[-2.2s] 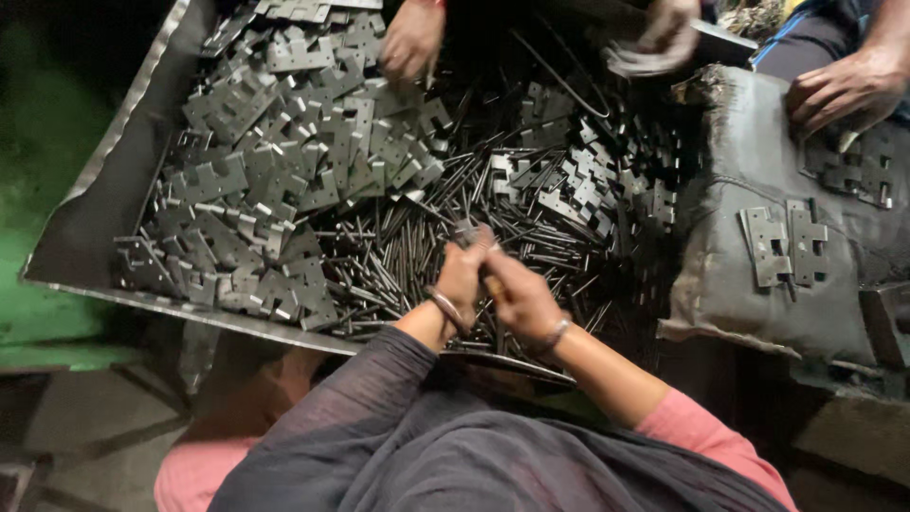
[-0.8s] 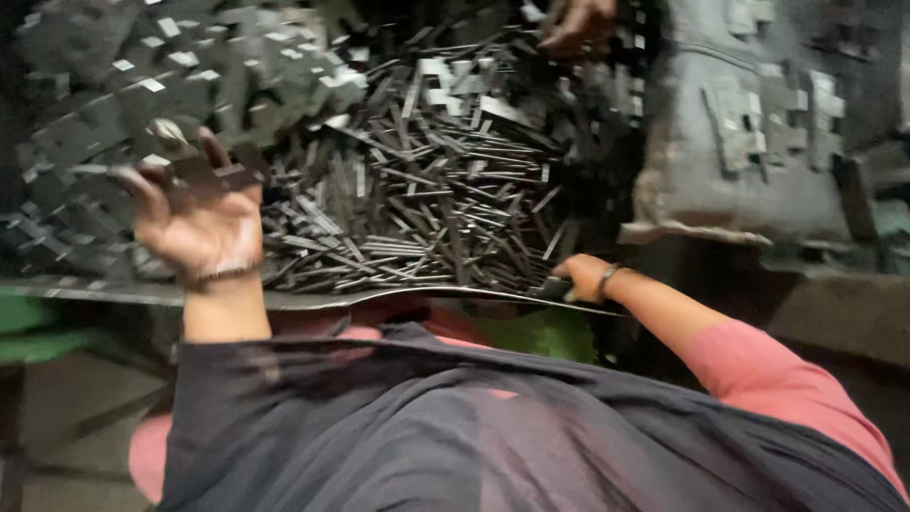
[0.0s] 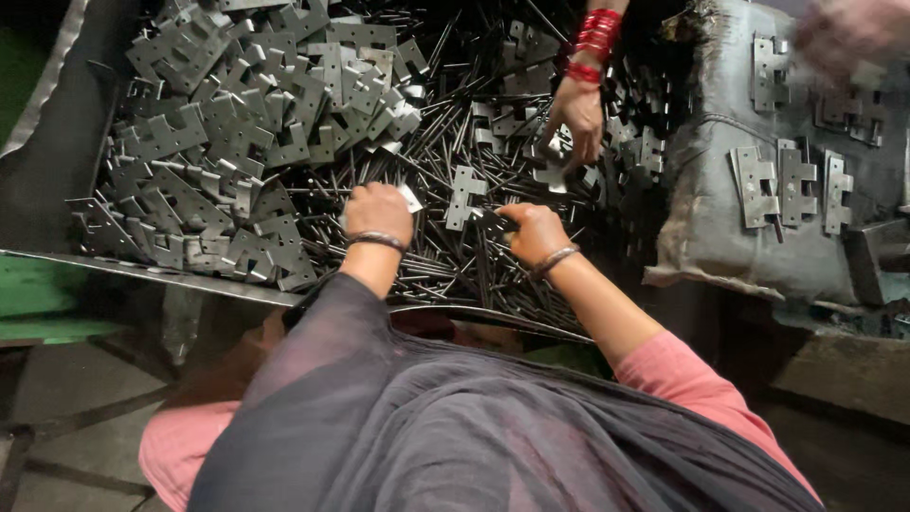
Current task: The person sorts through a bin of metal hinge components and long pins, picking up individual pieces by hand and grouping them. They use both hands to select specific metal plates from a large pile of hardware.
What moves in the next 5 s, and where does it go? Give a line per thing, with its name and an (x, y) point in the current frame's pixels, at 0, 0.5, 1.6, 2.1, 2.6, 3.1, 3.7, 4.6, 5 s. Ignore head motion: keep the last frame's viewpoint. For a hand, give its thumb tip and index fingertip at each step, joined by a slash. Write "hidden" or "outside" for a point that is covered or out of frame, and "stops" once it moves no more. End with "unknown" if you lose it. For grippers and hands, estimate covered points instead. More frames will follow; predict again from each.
notched steel hinge plate: (397, 201) (342, 219) (737, 160) (751, 143) (797, 149) (797, 149) hidden hidden hidden
dark steel hinge plate: (498, 218) (538, 174) (739, 165) (755, 146) (804, 148) (804, 148) hidden hidden hidden
notched steel hinge plate: (465, 198) (465, 198) (465, 198) (465, 198) (467, 212) (551, 175) (480, 222) (848, 236) (838, 241)
notched steel hinge plate: hidden hidden (336, 234) (219, 238) (374, 260) (302, 226) (469, 227) (842, 234) (826, 239)
notched steel hinge plate: hidden hidden hidden hidden hidden hidden hidden (345, 217) (375, 249)
left hand: (392, 202)/(384, 198) (357, 190)/(360, 177) (327, 245)/(340, 228) (254, 239)/(244, 205) (362, 269)/(367, 260) (315, 195)/(327, 197) (377, 194)/(352, 206) (331, 208)/(336, 200) (375, 271)/(364, 252)
right hand: (509, 235)/(498, 210) (543, 178)/(539, 147) (721, 182)/(739, 129) (754, 142)/(755, 139) (478, 241)/(450, 187) (565, 180)/(565, 164) (507, 245)/(492, 206) (863, 251)/(884, 231) (589, 192)/(614, 153)

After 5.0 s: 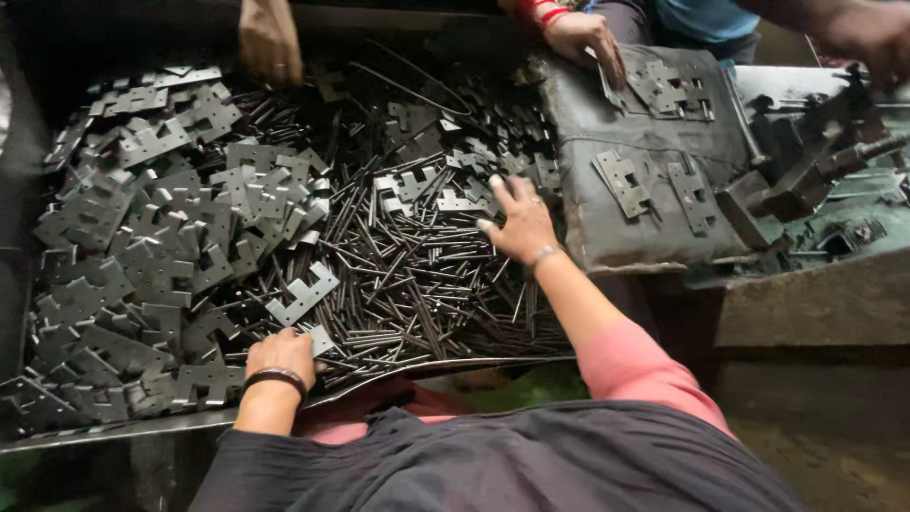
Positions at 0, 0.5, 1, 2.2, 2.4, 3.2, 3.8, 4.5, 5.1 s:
notched steel hinge plate: (314, 341) (307, 354) (307, 347) (307, 341) (299, 309) (249, 338) (619, 167) (637, 195) (637, 195)
notched steel hinge plate: hidden hidden hidden (437, 274) (398, 260) (356, 280) (625, 168) (639, 194) (639, 194)
notched steel hinge plate: hidden hidden hidden (332, 288) (332, 288) (332, 288) (332, 288) (332, 288) (327, 253)
notched steel hinge plate: hidden hidden hidden hidden hidden hidden hidden (183, 288) (299, 341)
left hand: (321, 363)/(304, 348) (324, 364)/(302, 361) (325, 353)/(302, 354) (294, 357)/(299, 346) (314, 320)/(317, 308) (258, 303)/(271, 298) (321, 333)/(309, 285) (206, 299)/(177, 283) (303, 340)/(305, 332)
right hand: (488, 222)/(495, 183) (516, 214)/(554, 191) (543, 214)/(549, 209) (466, 262)/(461, 249) (422, 266)/(411, 240) (380, 284)/(364, 252) (621, 188)/(617, 159) (375, 276)/(373, 245) (349, 270)/(349, 257)

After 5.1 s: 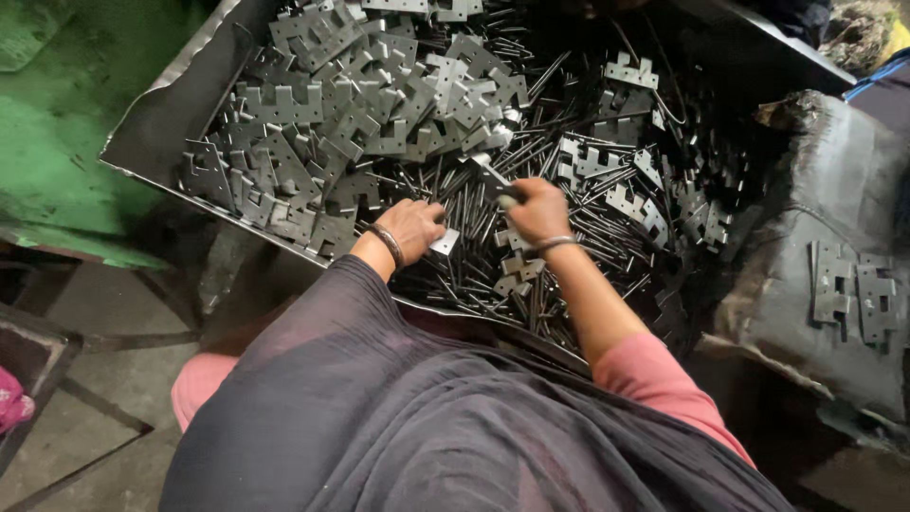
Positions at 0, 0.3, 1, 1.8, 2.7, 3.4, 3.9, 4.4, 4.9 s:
notched steel hinge plate: (496, 179) (554, 216) (537, 225) (810, 299) (850, 282) (850, 282) hidden hidden hidden
notched steel hinge plate: (441, 239) (448, 221) (524, 232) (813, 296) (842, 281) (842, 281) hidden hidden hidden
notched steel hinge plate: (513, 236) (513, 236) (513, 236) (513, 236) (513, 236) (578, 264) (546, 231) (734, 248) (867, 296)
notched steel hinge plate: hidden hidden hidden hidden (446, 194) (455, 283) (448, 241) (737, 244) (858, 296)
left hand: (429, 239)/(434, 234) (441, 222)/(449, 216) (437, 229)/(437, 205) (305, 213)/(319, 202) (458, 195)/(460, 184) (445, 276)/(447, 276) (429, 211)/(444, 202) (480, 232)/(479, 190) (430, 238)/(441, 224)
right hand: (503, 204)/(507, 193) (567, 229)/(563, 209) (551, 262)/(537, 228) (792, 295)/(832, 272) (559, 251)/(535, 218) (583, 273)/(585, 259) (539, 252)/(546, 212) (736, 281)/(738, 262) (716, 250)/(720, 225)

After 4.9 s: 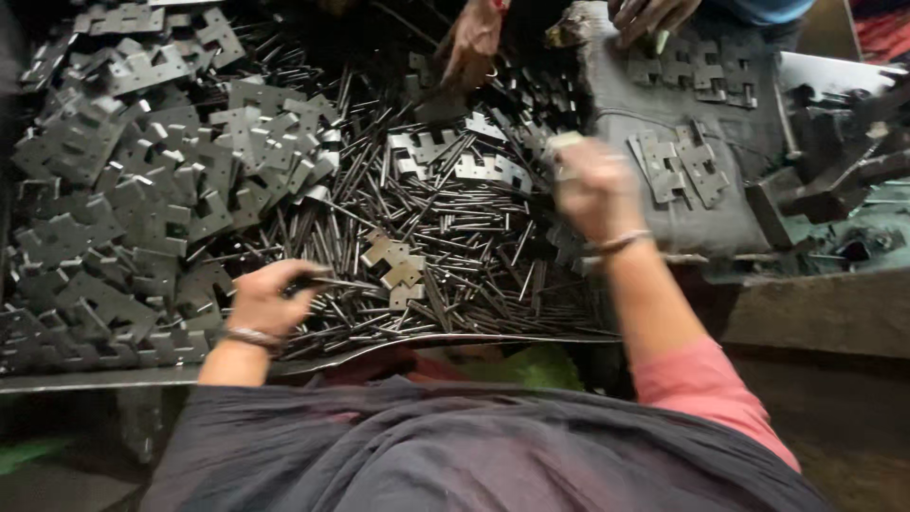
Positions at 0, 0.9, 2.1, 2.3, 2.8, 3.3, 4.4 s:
notched steel hinge plate: (316, 282) (457, 230) (422, 251) (452, 240) (562, 225) (647, 179) (704, 165)
notched steel hinge plate: hidden hidden hidden hidden (306, 259) (250, 250) (281, 281)
left hand: (314, 287)/(316, 269) (260, 255)/(245, 222) (268, 210)/(204, 204) (257, 225)/(227, 213) (312, 265)/(298, 254) (267, 253)/(268, 249) (300, 298)/(291, 283)
right hand: (581, 175)/(573, 151) (476, 227)/(450, 219) (445, 251)/(434, 221) (470, 251)/(461, 220) (566, 241)/(555, 209) (649, 201)/(666, 165) (429, 249)/(426, 225)

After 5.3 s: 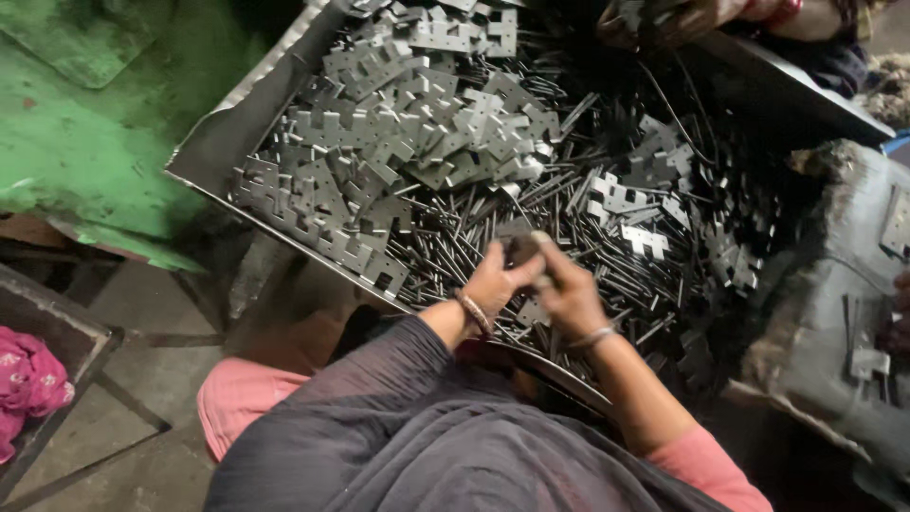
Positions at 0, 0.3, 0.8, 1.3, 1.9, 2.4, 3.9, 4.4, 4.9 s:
notched steel hinge plate: (518, 247) (625, 276) (859, 377) (906, 344) hidden hidden hidden hidden hidden
brownish hinge plate: (526, 246) (637, 275) (865, 383) outside hidden hidden hidden hidden hidden
brownish hinge plate: (532, 311) (532, 311) (532, 311) (547, 286) (584, 267) (533, 284) hidden hidden hidden
notched steel hinge plate: hidden hidden hidden (423, 184) (480, 223) (525, 277) hidden hidden hidden
notched steel hinge plate: hidden hidden hidden hidden hidden hidden (440, 197) (447, 212) (452, 227)
left hand: (523, 253)/(519, 243) (415, 189)/(395, 154) (442, 234)/(450, 195) (427, 160)/(440, 134) (473, 230)/(479, 228) (527, 257)/(540, 260) (448, 208)/(445, 171) (442, 220)/(439, 201) (447, 235)/(445, 216)
right hand: (537, 283)/(536, 243) (641, 293)/(638, 260) outside (581, 294)/(569, 262) (588, 289)/(587, 278) (533, 308)/(532, 274) (564, 404)/(553, 370) (558, 348)/(558, 313) (589, 244)/(608, 232)

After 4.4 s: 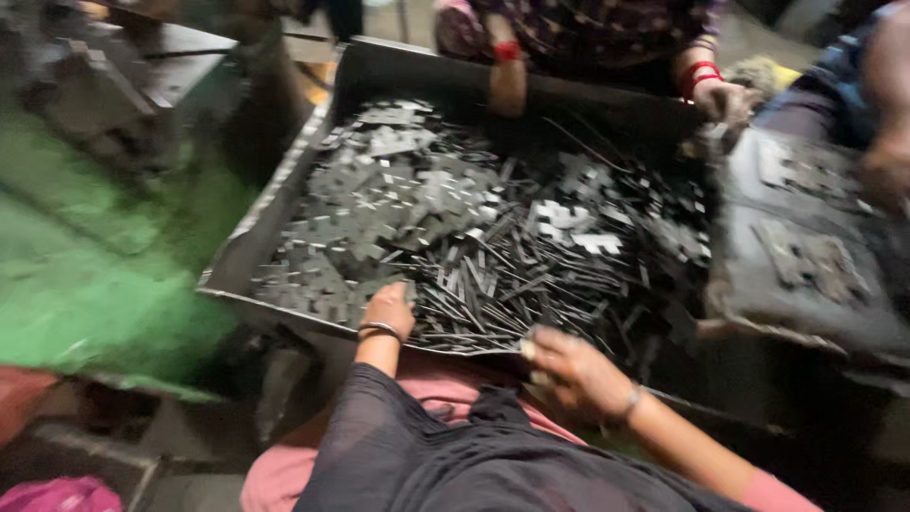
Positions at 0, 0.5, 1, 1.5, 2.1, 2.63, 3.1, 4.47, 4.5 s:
notched steel hinge plate: (408, 293) (415, 304) (414, 309) (409, 309) (413, 303) (403, 304) (400, 302) (486, 330) (490, 336)
left hand: (405, 302)/(398, 287) (414, 313)/(406, 297) (418, 313)/(408, 299) (409, 316)/(404, 294) (413, 312)/(408, 292) (405, 308)/(403, 297) (405, 307)/(399, 294) (494, 349)/(473, 338) (490, 349)/(474, 340)
right hand: (542, 372)/(528, 340) (539, 275)/(552, 259) (647, 259)/(689, 238) (550, 275)/(557, 245) (515, 397)/(495, 371) (522, 410)/(494, 376) (553, 397)/(539, 364) (574, 254)/(575, 206) (574, 257)/(574, 209)

